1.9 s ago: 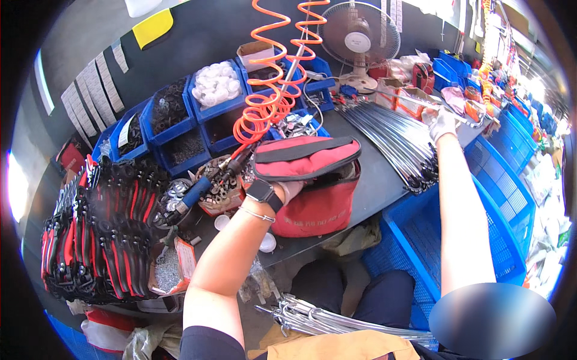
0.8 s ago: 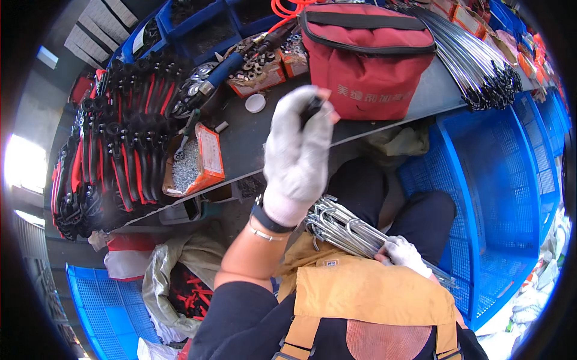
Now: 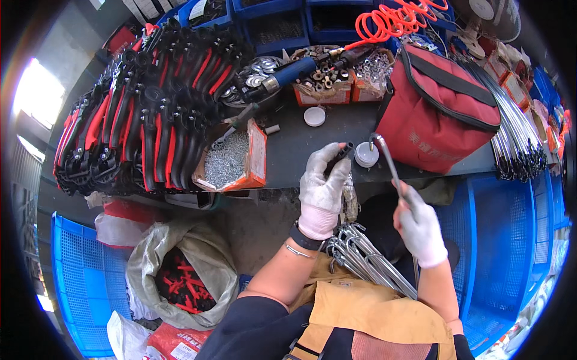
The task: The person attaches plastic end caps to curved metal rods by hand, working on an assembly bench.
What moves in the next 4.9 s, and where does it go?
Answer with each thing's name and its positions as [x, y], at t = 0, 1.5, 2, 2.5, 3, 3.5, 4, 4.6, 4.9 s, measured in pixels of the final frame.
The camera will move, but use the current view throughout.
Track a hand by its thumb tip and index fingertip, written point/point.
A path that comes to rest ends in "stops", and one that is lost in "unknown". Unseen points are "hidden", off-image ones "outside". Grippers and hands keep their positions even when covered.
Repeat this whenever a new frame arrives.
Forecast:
hooked metal rod: [402, 198] [441, 239] [529, 114] hidden hidden hidden hidden hidden hidden
hooked metal rod: hidden hidden hidden hidden [390, 273] [398, 267] [400, 206] [417, 215] [414, 224]
black plastic end cap: hidden hidden hidden hidden hidden [399, 97] [326, 151] [365, 166] [390, 158]
left hand: [346, 162]/[340, 146] [451, 190]/[457, 174] [425, 101]/[441, 90] [442, 92]/[450, 79] [457, 84]/[454, 77] [403, 105]/[403, 95] [327, 160]/[330, 148] [363, 174]/[357, 158] [394, 164]/[396, 157]
right hand: [402, 207]/[396, 182] [457, 223]/[445, 208] [545, 115]/[542, 113] [485, 165]/[472, 160] [384, 275]/[390, 268] [395, 265]/[396, 257] [403, 227]/[402, 198] [417, 241]/[409, 220] [411, 248]/[406, 226]

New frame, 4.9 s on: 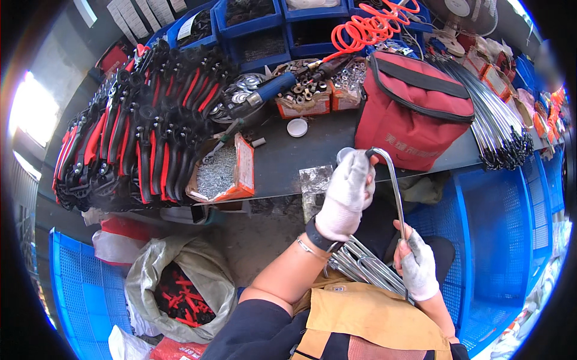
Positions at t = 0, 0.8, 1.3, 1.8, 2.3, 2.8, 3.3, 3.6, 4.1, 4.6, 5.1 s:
red insulated bag with lid: [413, 112] [413, 112] [408, 113] [401, 115] [420, 116] [414, 111] [414, 111] [414, 111] [414, 111] [414, 111] [407, 114]
hooked metal rod: [401, 220] [466, 198] [460, 114] hidden hidden hidden hidden hidden hidden hidden hidden
hooked metal rod: hidden hidden hidden hidden [386, 268] [385, 256] [390, 205] [396, 202] [404, 209] [408, 228] [517, 113]
black plastic end cap: [370, 158] [440, 118] hidden hidden hidden hidden hidden hidden hidden hidden hidden
black plastic end cap: hidden hidden hidden hidden hidden [317, 163] [321, 163] [327, 163] [363, 167] hidden hidden
left hand: [374, 163]/[376, 157] [416, 177]/[422, 155] [408, 87]/[419, 76] [409, 91]/[410, 74] [423, 90]/[435, 81] [308, 144]/[313, 132] [319, 162]/[324, 152] [333, 167]/[325, 153] [362, 170]/[368, 165] [414, 198]/[419, 183] [411, 94]/[421, 83]
right hand: [400, 243]/[394, 224] [470, 229]/[460, 210] [479, 118]/[473, 114] [400, 239]/[394, 235] [383, 270]/[388, 265] [388, 261]/[390, 260] [392, 222]/[390, 200] [398, 225]/[397, 197] [405, 232]/[401, 212] [407, 246]/[406, 229] [532, 120]/[526, 118]

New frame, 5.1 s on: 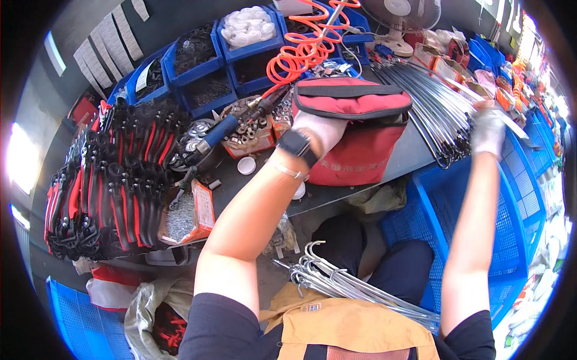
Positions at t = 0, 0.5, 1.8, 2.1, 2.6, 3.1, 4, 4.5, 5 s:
red insulated bag with lid: [352, 131] [361, 131] [360, 127] [360, 127] [360, 127] [360, 127] [360, 131] [363, 136] [351, 130]
hooked metal rod: hidden hidden [348, 219] [354, 220] [360, 231] [373, 245] hidden hidden hidden
hooked metal rod: hidden hidden hidden hidden hidden hidden hidden [358, 263] [347, 220]
black plastic end cap: hidden hidden [272, 189] [277, 198] [309, 187] hidden hidden hidden hidden
left hand: [351, 112]/[360, 98] [365, 103]/[372, 93] [277, 193]/[272, 183] [282, 203]/[273, 193] [303, 192]/[317, 188] [366, 208]/[368, 187] [359, 98]/[362, 88] [362, 112]/[365, 103] [267, 191]/[266, 180]
right hand: [494, 101]/[486, 102] [423, 157]/[413, 158] [360, 234]/[350, 210] [359, 245]/[350, 223] [364, 252]/[355, 235] [377, 256]/[374, 239] [426, 135]/[417, 135] [363, 265]/[364, 265] [357, 231]/[347, 213]

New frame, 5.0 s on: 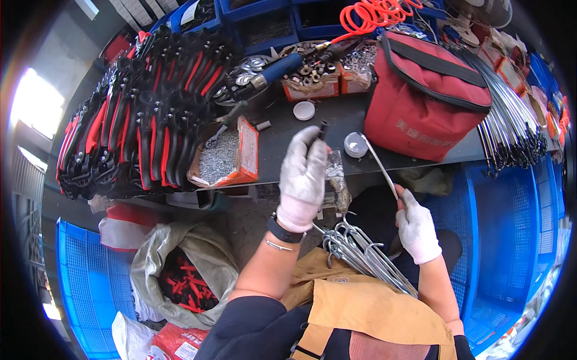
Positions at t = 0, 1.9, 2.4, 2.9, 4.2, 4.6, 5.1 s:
hooked metal rod: [395, 193] [521, 116] hidden hidden hidden hidden hidden
hooked metal rod: hidden hidden hidden [398, 253] [409, 206] [422, 219] [549, 208]
black plastic end cap: hidden hidden hidden [380, 122] [364, 157] [413, 150] hidden
left hand: [323, 143]/[322, 132] [423, 76]/[432, 65] [433, 79]/[434, 65] [381, 132]/[378, 114] [359, 167]/[363, 157] [434, 185]/[423, 150] [403, 98]/[413, 87]
right hand: [402, 208]/[396, 186] [521, 109]/[515, 106] [398, 237]/[396, 229] [393, 253]/[396, 253] [409, 220]/[399, 198] [421, 234]/[416, 212] unknown

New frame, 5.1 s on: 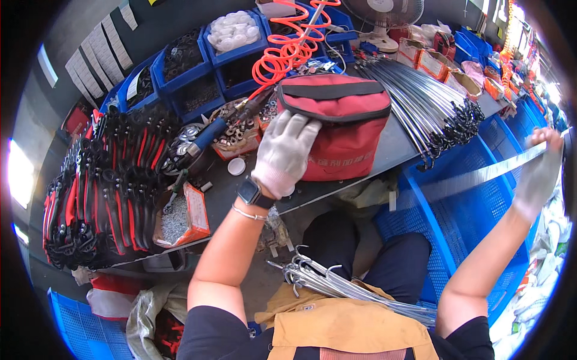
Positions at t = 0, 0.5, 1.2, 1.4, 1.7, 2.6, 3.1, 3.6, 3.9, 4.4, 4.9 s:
red insulated bag with lid: [335, 126] [342, 129] [341, 130] [333, 127] [333, 127] [333, 127] [333, 127] [316, 133] [339, 129] [345, 126] [339, 133]
hooked metal rod: hidden hidden [360, 280] [365, 252] [328, 212] [341, 224] [370, 258] [454, 74] hidden hidden hidden
hooked metal rod: hidden hidden hidden hidden hidden hidden hidden hidden hidden [354, 283] [360, 257]
black plastic end cap: hidden hidden hidden [289, 154] [246, 194] [294, 191] hidden hidden hidden hidden hidden
left hand: [309, 135]/[315, 122] [338, 126]/[344, 103] [335, 117]/[346, 101] [286, 169]/[283, 140] [247, 203]/[242, 191] [285, 196]/[301, 188] [358, 218]/[360, 209] [331, 110]/[340, 93] [341, 104]/[347, 92] [358, 96]/[360, 88] [331, 110]/[337, 89]
right hand: [544, 131]/[532, 129] [420, 120]/[410, 118] [358, 279]/[361, 276] [357, 248]/[351, 244] [314, 199]/[312, 200] [339, 215]/[329, 220] [361, 222]/[355, 226] [513, 107]/[507, 105] [428, 123]/[421, 120] [347, 286]/[351, 280] [359, 257]/[362, 256]

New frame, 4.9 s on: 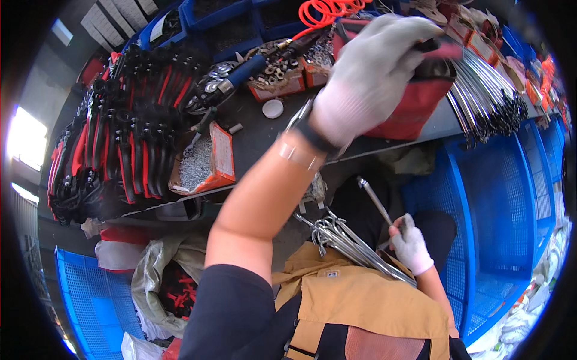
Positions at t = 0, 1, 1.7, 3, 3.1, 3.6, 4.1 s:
red insulated bag with lid: [406, 85] [390, 78] [390, 78] [402, 78] [403, 77] [390, 76] [390, 76]
hooked metal rod: [392, 227] [384, 190] [401, 213] hidden hidden hidden hidden
hooked metal rod: hidden hidden hidden hidden hidden [390, 223] [373, 181]
black plastic end cap: [427, 45] [319, 147] hidden hidden hidden hidden hidden
black plastic end cap: hidden hidden hidden hidden hidden [367, 75] [298, 140]
left hand: [406, 57]/[416, 36] [319, 154]/[308, 142] [399, 163]/[397, 142] [426, 63]/[429, 49] [432, 62]/[433, 51] [365, 109]/[368, 88] [300, 150]/[293, 136]
right hand: [392, 227]/[394, 226] [387, 201]/[373, 187] [403, 215]/[391, 202] [385, 242]/[388, 237] [380, 251]/[383, 246] [396, 236]/[395, 234] [379, 190]/[370, 183]

